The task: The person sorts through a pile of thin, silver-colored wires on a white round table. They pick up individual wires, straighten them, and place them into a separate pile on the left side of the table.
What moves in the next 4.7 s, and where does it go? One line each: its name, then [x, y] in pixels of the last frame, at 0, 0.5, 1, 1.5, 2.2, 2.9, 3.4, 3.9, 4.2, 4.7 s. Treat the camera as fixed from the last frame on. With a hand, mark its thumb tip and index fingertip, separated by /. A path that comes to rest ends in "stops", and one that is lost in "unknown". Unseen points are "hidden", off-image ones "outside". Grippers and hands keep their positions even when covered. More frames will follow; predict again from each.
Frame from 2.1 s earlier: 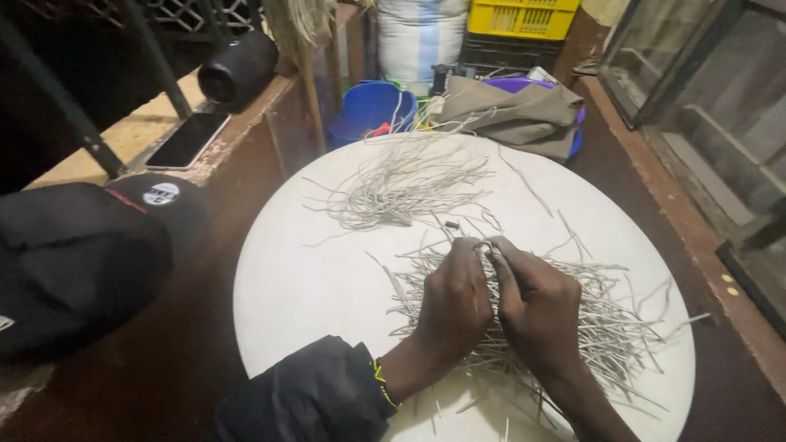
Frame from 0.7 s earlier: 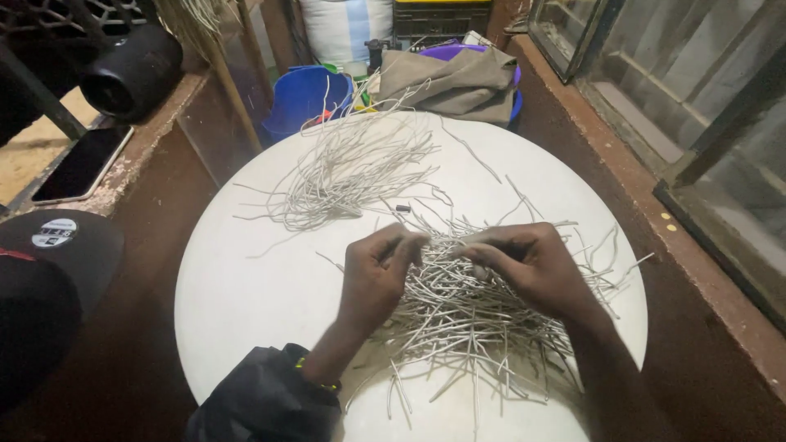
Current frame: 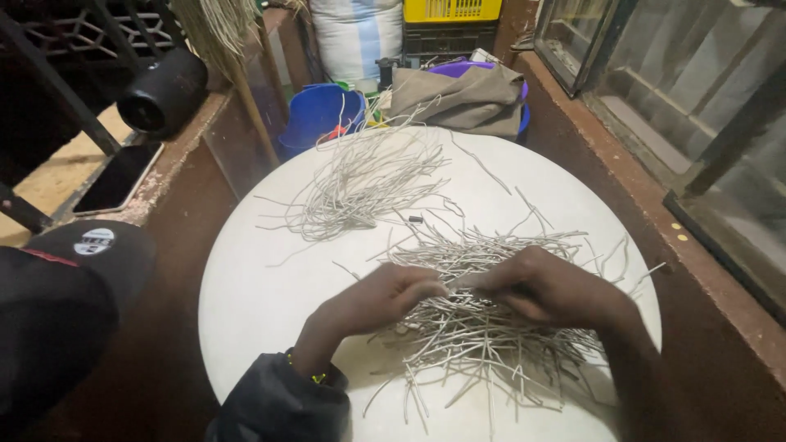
short silver wire: [450, 289] [453, 308] [448, 282] [465, 288] [472, 313] [448, 290] hidden hidden hidden hidden
left hand: [438, 281]/[451, 288] [445, 298]/[416, 337] [433, 265]/[425, 323] [454, 287]/[430, 310] [453, 319]/[459, 324] [422, 255]/[434, 311] [398, 249]/[406, 273] [441, 234]/[459, 224] [355, 220]/[365, 200] [333, 214]/[353, 192]
right hand: [484, 292]/[464, 296] [486, 298]/[459, 303] [465, 287]/[444, 283] [504, 299]/[475, 292] [503, 332]/[477, 306] [449, 296]/[435, 293] [547, 251]/[531, 241] [534, 229]/[500, 200] [509, 241]/[496, 223] [474, 143]/[455, 133]

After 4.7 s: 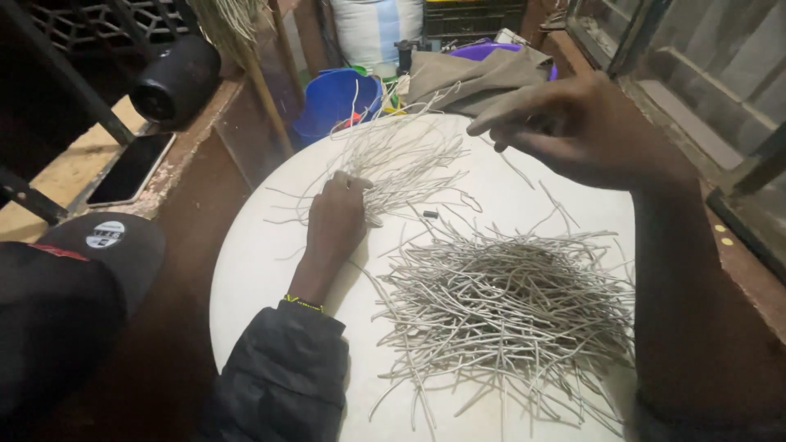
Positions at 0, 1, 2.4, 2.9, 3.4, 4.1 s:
long bent silver wire: hidden hidden [269, 151] [301, 201] [258, 168] [301, 101]
left hand: [347, 209]/[368, 187] [318, 192]/[316, 181] [274, 171]/[265, 152] [315, 208]/[298, 210] [260, 169]/[274, 191] [335, 135]/[315, 133]
right hand: [499, 141]/[478, 129] [514, 180]/[489, 173] [519, 187]/[491, 175] [515, 194]/[489, 185] [517, 184]/[489, 172] [494, 182]/[475, 172]

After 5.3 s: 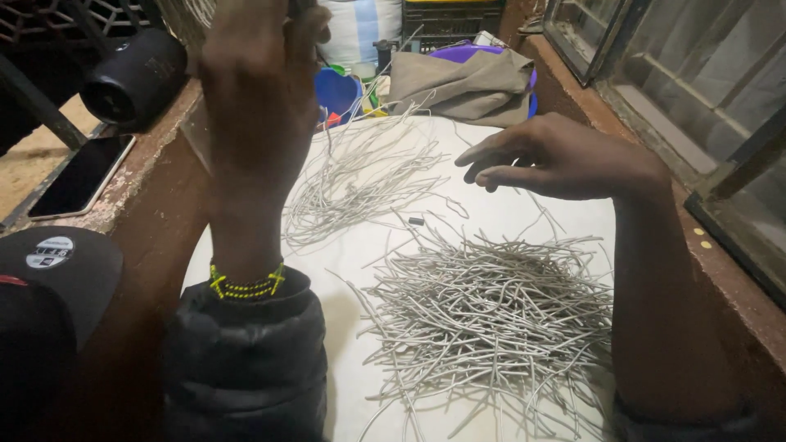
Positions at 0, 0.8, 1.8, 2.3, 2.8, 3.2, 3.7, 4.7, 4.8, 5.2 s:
long bent silver wire: [317, 52] [455, 38] [523, 260] [472, 124] [492, 49] [528, 25] [471, 98] [426, 78] [407, 62] [319, 27]
thin silver wire piece: hidden hidden hidden hidden hidden hidden hidden [628, 49] [611, 29] [466, 95]
left hand: [307, 13]/[302, 31] [393, 17]/[413, 13] [521, 258]/[506, 285] [465, 136]/[428, 136] [479, 56]/[453, 60] [496, 57]/[498, 36] [409, 109]/[459, 111] [382, 9]/outside [346, 37]/outside outside
right hand: [480, 185]/[458, 172] [521, 72]/[509, 56] [531, 257]/[520, 259] [485, 130]/[485, 110] [518, 39]/[523, 36] [542, 39]/[538, 43] [500, 101]/[491, 84] [559, 85]/[552, 86] [530, 100]/[522, 93] [439, 138]/[421, 133]

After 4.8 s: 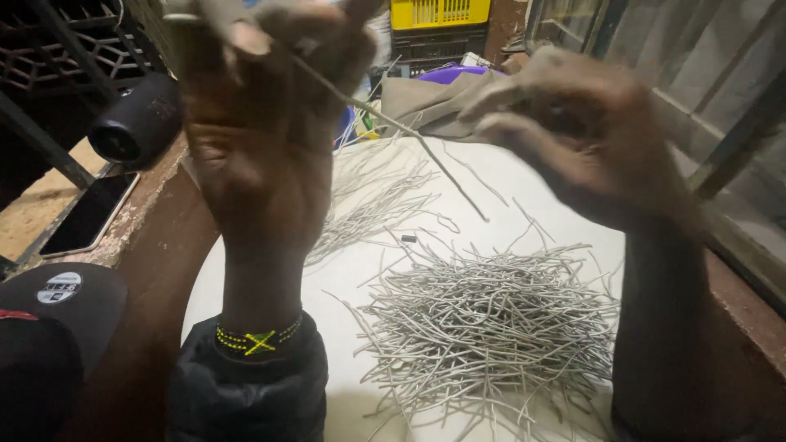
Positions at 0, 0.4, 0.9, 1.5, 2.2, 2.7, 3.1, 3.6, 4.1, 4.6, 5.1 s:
long bent silver wire: [356, 103] [278, 79] [283, 70] [373, 68] [448, 92] [456, 57] [445, 172] [455, 112] [465, 143] [448, 64] [417, 59]
thin silver wire piece: [547, 59] [439, 119] hidden hidden hidden hidden hidden hidden hidden hidden hidden
left hand: [304, 85]/[260, 34] [270, 50]/[164, 14] [244, 47]/[246, 52] [321, 57]/[284, 69] [425, 90]/[422, 93] [417, 125]/[443, 101] [401, 191]/[430, 196] [410, 132]/[439, 112] [417, 145]/[456, 152] [422, 84]/[435, 62] [405, 100]/[415, 71]
right hand: [485, 124]/[476, 118] [417, 160]/[400, 156] [428, 215]/[391, 197] [472, 110]/[458, 104] [465, 101]/[450, 97] [500, 109]/[461, 101] [500, 190]/[514, 209] [504, 144]/[466, 123] [483, 167]/[469, 151] [496, 94]/[483, 93] [470, 117]/[440, 110]

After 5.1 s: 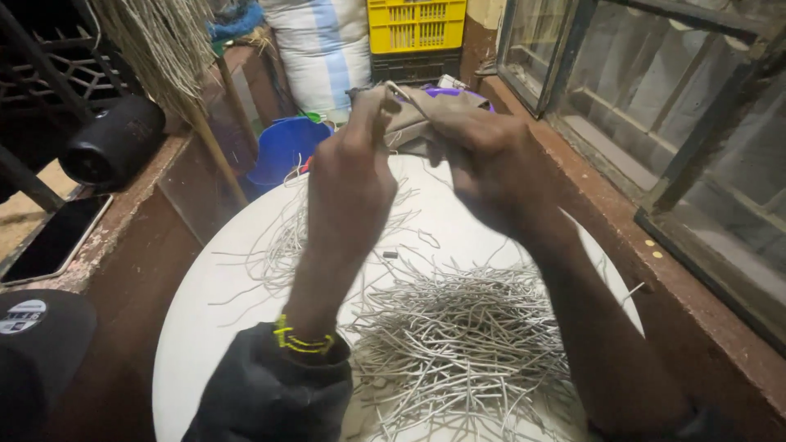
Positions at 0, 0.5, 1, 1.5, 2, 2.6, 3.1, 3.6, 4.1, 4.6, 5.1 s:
long bent silver wire: [393, 86] [439, 267] [442, 208] [447, 182] [446, 164] [450, 214] [434, 186] [426, 149] [436, 140] [432, 158] [439, 226]
left hand: [383, 124]/[391, 97] [404, 272]/[424, 294] [396, 226]/[432, 229] [406, 179]/[434, 190] [422, 167]/[435, 159] [423, 211]/[441, 214] [418, 178]/[415, 201] [403, 140]/[425, 153] [387, 167]/[424, 142] [382, 176]/[424, 164] [393, 238]/[432, 237]
right hand: [445, 139]/[416, 133] [501, 263]/[514, 289] [468, 217]/[454, 208] [477, 197]/[451, 183] [477, 190]/[453, 208] [479, 238]/[446, 240] [461, 210]/[439, 201] [454, 162]/[434, 161] [488, 170]/[422, 141] [469, 178]/[431, 166] [495, 234]/[445, 225]

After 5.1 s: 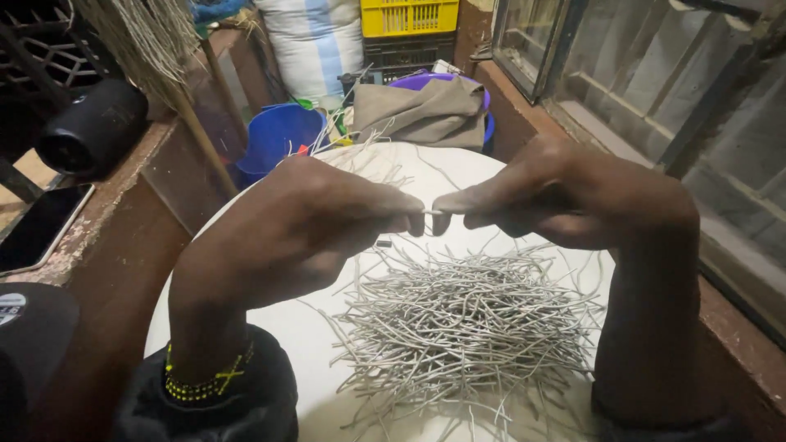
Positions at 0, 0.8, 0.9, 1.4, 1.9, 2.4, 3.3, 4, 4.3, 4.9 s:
long bent silver wire: [431, 212] [420, 214] [429, 226] [426, 184] [456, 196] [441, 230] [442, 189] hidden hidden hidden
left hand: [383, 225]/[423, 224] [401, 231]/[401, 233] [408, 239]/[403, 237] [406, 195]/[409, 203] [433, 228]/[456, 242] [400, 228]/[430, 252] [451, 195]/[467, 174] [352, 225]/[335, 240] [356, 231]/[348, 234] [307, 184]/[314, 199]
right hand: [489, 220]/[437, 211] [451, 239]/[438, 240] [460, 241]/[446, 246] [451, 198]/[449, 205] [502, 210]/[463, 195] [511, 230]/[463, 232] [461, 250]/[452, 253] [451, 246]/[429, 225] [455, 248]/[431, 228] [433, 172]/[410, 89]

